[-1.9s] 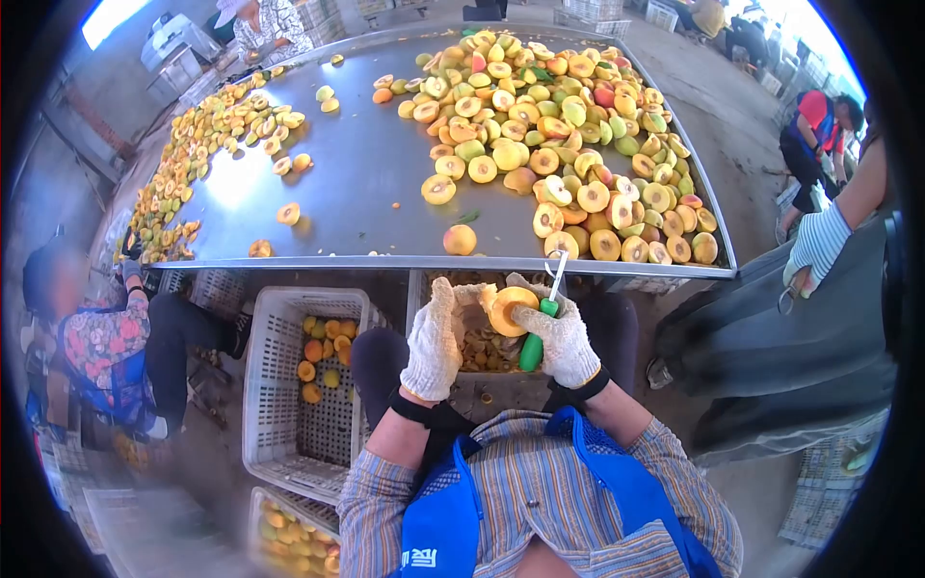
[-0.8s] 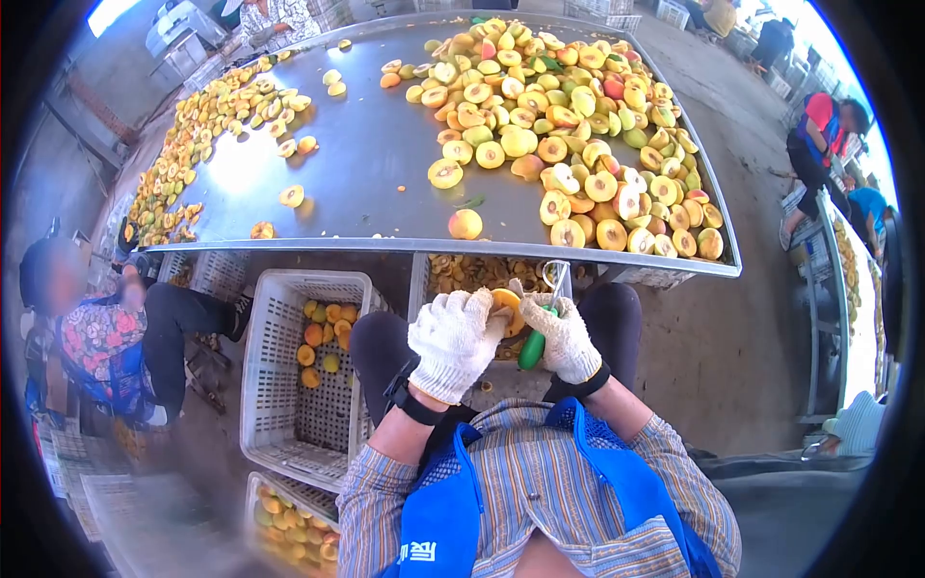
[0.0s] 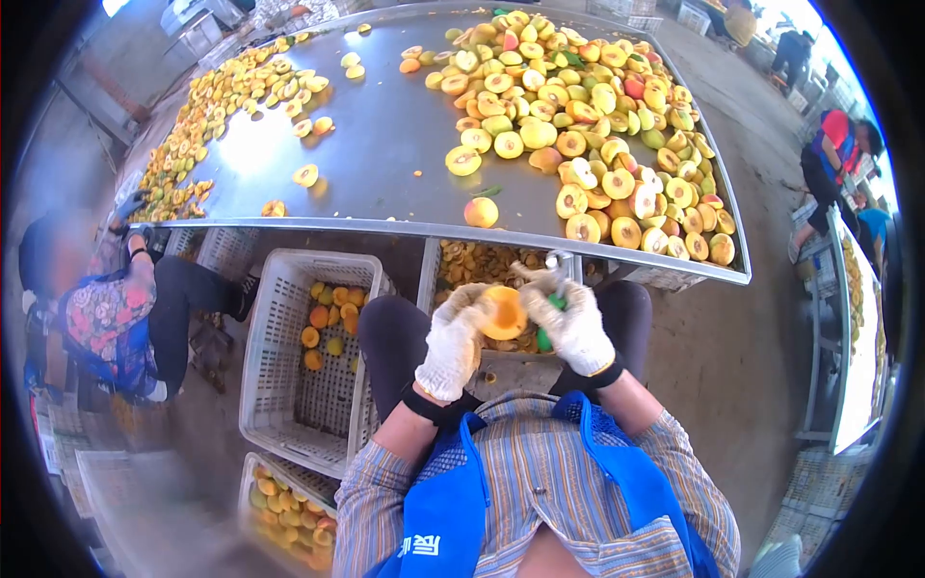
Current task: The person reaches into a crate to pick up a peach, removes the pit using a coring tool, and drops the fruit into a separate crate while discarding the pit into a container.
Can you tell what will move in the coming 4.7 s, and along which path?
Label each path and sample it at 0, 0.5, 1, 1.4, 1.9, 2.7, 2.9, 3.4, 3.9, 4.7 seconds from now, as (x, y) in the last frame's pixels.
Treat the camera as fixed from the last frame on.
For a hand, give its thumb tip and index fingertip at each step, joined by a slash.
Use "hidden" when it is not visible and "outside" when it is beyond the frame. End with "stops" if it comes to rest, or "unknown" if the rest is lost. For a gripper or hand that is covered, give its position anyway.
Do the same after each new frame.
green-handled metal coring tool: (552, 303) (516, 325) (486, 349) (490, 358) (498, 353) (486, 332) (484, 334) (480, 337) (476, 333) (481, 328)
orange peach half: (502, 312) (448, 308) (465, 325) (471, 333) (474, 331) (404, 289) (346, 331) (317, 357) (317, 357) (326, 342)
left hand: (482, 303)/(490, 289) (402, 289)/(434, 276) (412, 298)/(448, 298) (425, 303)/(459, 308) (436, 293)/(471, 304) (332, 267)/(376, 269) (283, 330)/(310, 323) (322, 396)/(326, 398) (349, 380)/(358, 385) (338, 330)/(327, 317)
right hand: (528, 295)/(524, 274) (504, 351)/(503, 319) (479, 364)/(491, 337) (482, 372)/(500, 349) (489, 373)/(502, 353) (473, 354)/(480, 331) (473, 357)/(474, 335) (471, 356)/(473, 339) (464, 346)/(475, 341) (469, 339)/(486, 338)

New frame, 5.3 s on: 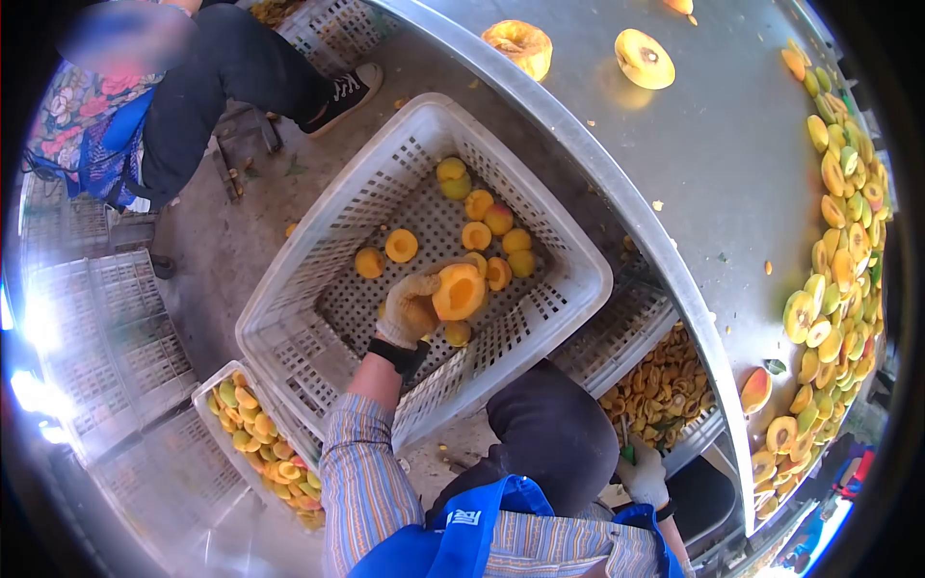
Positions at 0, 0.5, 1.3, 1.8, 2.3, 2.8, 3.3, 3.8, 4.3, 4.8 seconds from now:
green-handled metal coring tool: (627, 448) (632, 462) (647, 542) (660, 552) (678, 575) (669, 574) (660, 554) stops
orange peach half: (458, 290) (437, 278) stops
yellow peach half with red blush: (754, 390) (754, 390) (754, 390) (737, 468) (699, 556) (679, 568) (671, 573) stops
left hand: (430, 281)/(462, 262) (467, 328)/(451, 307) (734, 468)/(739, 451) (760, 430)/(771, 390) (719, 573)/(735, 548) outside/(717, 558) outside/(708, 565) outside/(708, 568) outside/(701, 566) outside/(705, 569)
right hand: (610, 453)/(622, 459) (616, 469)/(622, 465) (633, 556)/(653, 527) (644, 568)/(667, 534) outside/(692, 562) outside/(682, 567) (645, 563)/(671, 544) (647, 565)/(668, 549) (633, 566)/(661, 548) (642, 565)/(663, 551)

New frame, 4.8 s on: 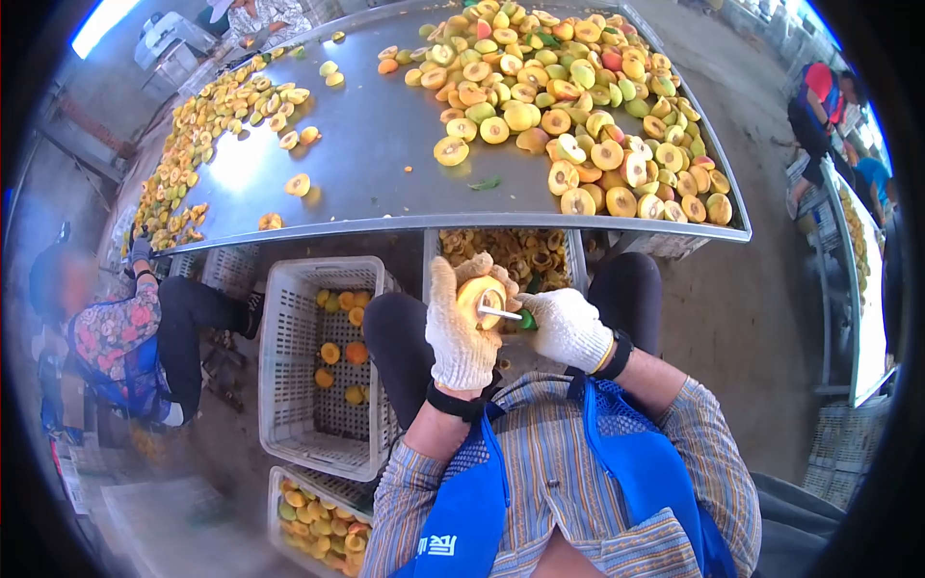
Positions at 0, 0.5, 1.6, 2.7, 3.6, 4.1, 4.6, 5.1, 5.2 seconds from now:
green-handled metal coring tool: (520, 316) (540, 293) (516, 330) (570, 265) (500, 345) (577, 265) (524, 319) (530, 324) (532, 321)
yellow peach half with red blush: (481, 302) (454, 275) hidden (499, 298) (480, 288) (468, 282) (488, 294) (495, 299) (495, 301)
left hand: (438, 264)/(485, 262) (416, 260)/(459, 247) (497, 283)/(521, 304) (471, 264)/(505, 271) (491, 288)/(518, 295) (439, 265)/(462, 247) (453, 283)/(480, 256) (461, 287)/(487, 262) (463, 287)/(488, 264)
right hand: (517, 334)/(516, 310) (509, 314)/(508, 287) (520, 346)/(516, 329) (546, 291)/(541, 274) (514, 346)/(504, 334) (565, 279)/(574, 254) (521, 342)/(528, 305) (524, 344)/(531, 312) (531, 341)/(531, 307)

